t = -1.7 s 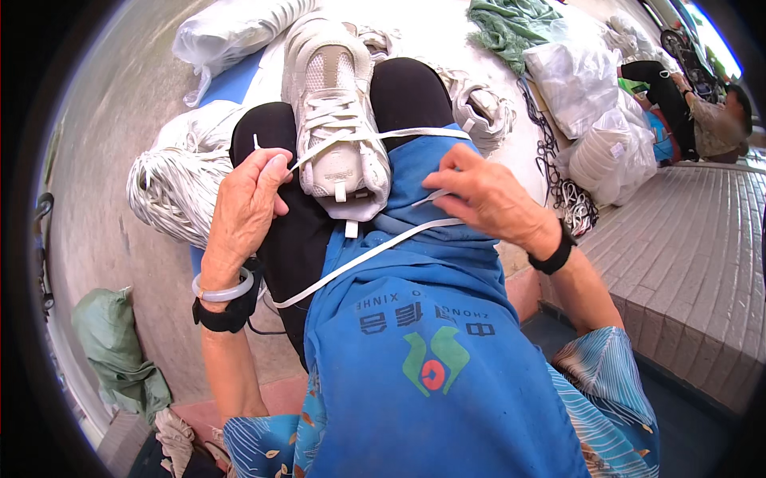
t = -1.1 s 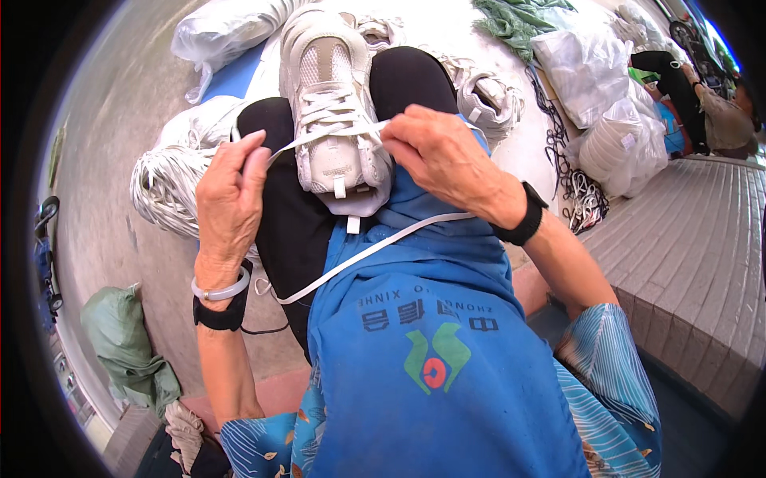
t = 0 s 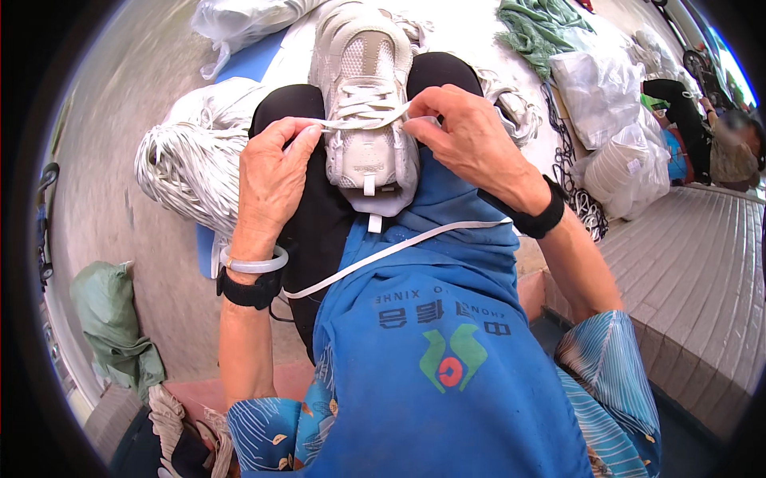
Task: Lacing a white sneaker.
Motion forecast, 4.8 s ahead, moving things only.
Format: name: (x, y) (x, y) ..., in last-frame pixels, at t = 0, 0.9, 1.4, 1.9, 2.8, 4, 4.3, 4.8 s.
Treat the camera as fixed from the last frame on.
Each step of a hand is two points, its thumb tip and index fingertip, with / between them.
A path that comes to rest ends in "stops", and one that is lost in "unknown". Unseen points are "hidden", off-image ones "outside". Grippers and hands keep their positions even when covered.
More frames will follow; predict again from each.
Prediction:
left hand: (314, 127)/(315, 128) (325, 120)/(326, 124) (341, 116)/(331, 113) (349, 157)/(326, 118) (323, 133)/(326, 120) (341, 152)/(337, 153) (336, 155)/(329, 156) (331, 148)/(325, 155)
right hand: (412, 123)/(417, 119) (398, 162)/(424, 144) (418, 146)/(409, 120) (395, 143)/(395, 133) (341, 145)/(348, 136) (410, 161)/(411, 162) (397, 154)/(386, 147) (377, 151)/(384, 142)

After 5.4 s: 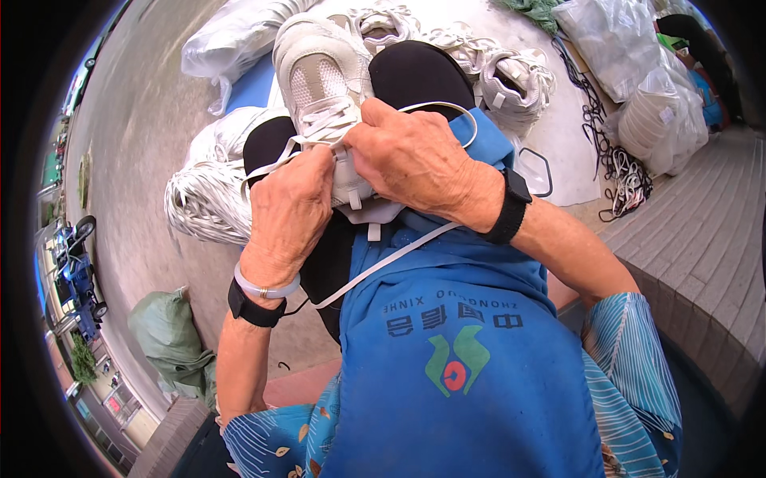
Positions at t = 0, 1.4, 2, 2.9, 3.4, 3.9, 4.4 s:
white sneaker: (328, 115) (331, 116) (331, 117) (328, 131) (332, 117) (335, 120) (334, 123)
left hand: (328, 165)/(327, 158) (332, 158)/(326, 154) (333, 156)/(325, 149) (532, 293)/(535, 283) (337, 169)/(331, 159) (337, 158)/(329, 152) (331, 154)/(326, 149)
right hand: (361, 154)/(362, 146) (369, 155)/(366, 146) (365, 160)/(361, 147) (397, 138)/(373, 122) (366, 144)/(365, 136) (363, 147)/(368, 142) (358, 147)/(361, 143)

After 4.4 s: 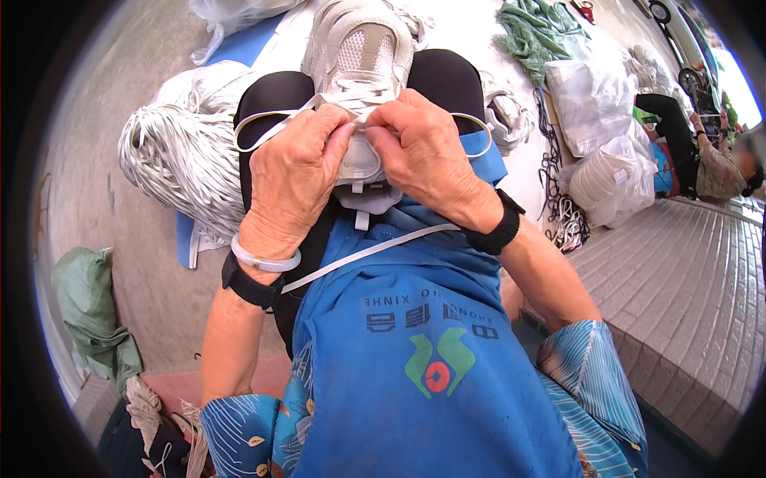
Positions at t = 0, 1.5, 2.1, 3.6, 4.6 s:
right hand: (374, 130)/(376, 127) (369, 151)/(374, 127) (373, 145)/(375, 126) (374, 137)/(381, 127) (581, 132)/(570, 158)

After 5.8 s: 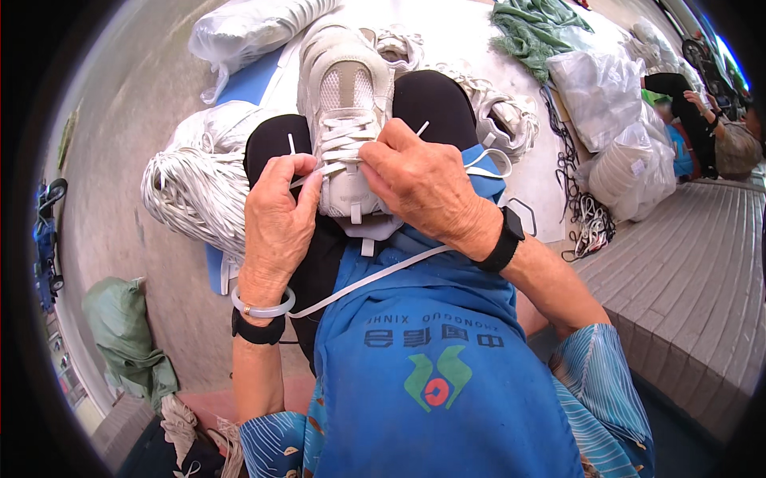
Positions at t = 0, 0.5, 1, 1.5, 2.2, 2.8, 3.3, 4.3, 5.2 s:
left hand: (317, 177)/(311, 164) (315, 180)/(308, 179) (253, 162)/(245, 161) (308, 185)/(313, 162) (311, 169)/(323, 146) (311, 165)/(321, 159) (328, 163)/(323, 157) (325, 179)/(334, 160) (318, 162)/(312, 154)
right hand: (372, 172)/(373, 160) (383, 155)/(384, 162) (396, 147)/(393, 151) (373, 180)/(371, 162) (369, 162)/(367, 154) (370, 169)/(365, 158) (374, 172)/(373, 159) (367, 165)/(372, 155) (379, 166)/(379, 155)

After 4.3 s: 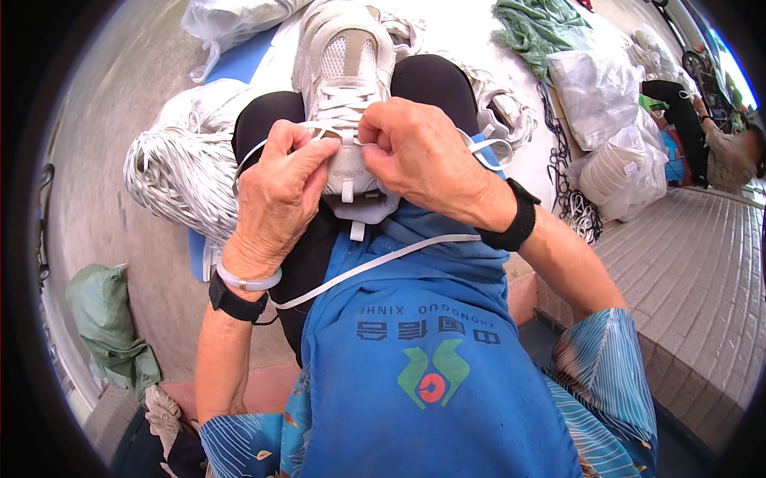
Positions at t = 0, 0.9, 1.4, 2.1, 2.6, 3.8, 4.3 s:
white shoelace: (342, 122) (344, 118) (345, 122) (348, 115) (337, 123) (341, 143) (342, 127)
left hand: (322, 162)/(334, 141) (315, 142)/(310, 134) (314, 157)/(307, 146) (337, 159)/(347, 129) (310, 175)/(307, 144) (206, 198)/(199, 197) (317, 169)/(315, 146)
right hand: (368, 149)/(374, 138) (380, 150)/(382, 138) (391, 144)/(387, 148) (383, 151)/(375, 145) (372, 173)/(381, 169) (389, 142)/(393, 136) (378, 153)/(372, 134)

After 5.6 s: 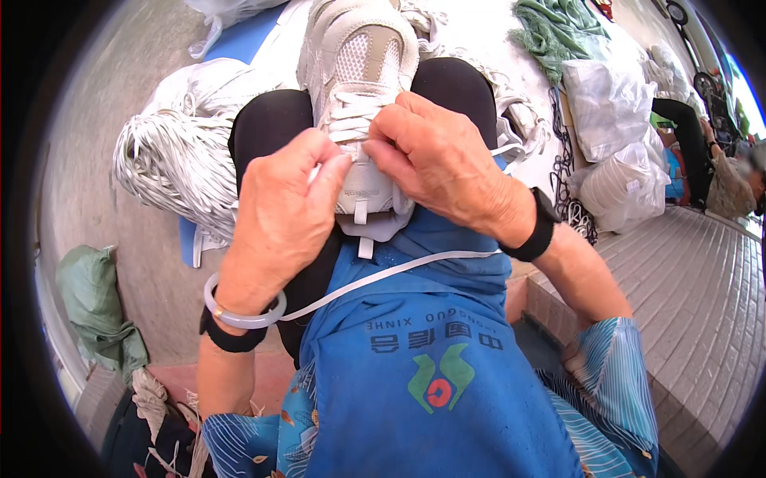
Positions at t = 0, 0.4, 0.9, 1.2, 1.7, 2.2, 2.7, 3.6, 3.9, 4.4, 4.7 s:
left hand: (340, 162)/(325, 172) (306, 157)/(285, 147) (344, 154)/(326, 153) (337, 154)/(326, 151) (341, 155)/(327, 150) (338, 172)/(329, 162) (337, 174)/(330, 162) (368, 165)/(373, 147) (362, 159)/(365, 150) (325, 170)/(329, 153) (327, 167)/(334, 152)
right hand: (376, 146)/(388, 140) (406, 152)/(412, 140) (380, 152)/(388, 141) (401, 158)/(406, 150) (384, 131)/(392, 118) (398, 149)/(393, 136) (399, 148)/(402, 135) (413, 166)/(416, 153) (406, 176)/(413, 159) (406, 173)/(411, 157) (389, 173)/(394, 162)

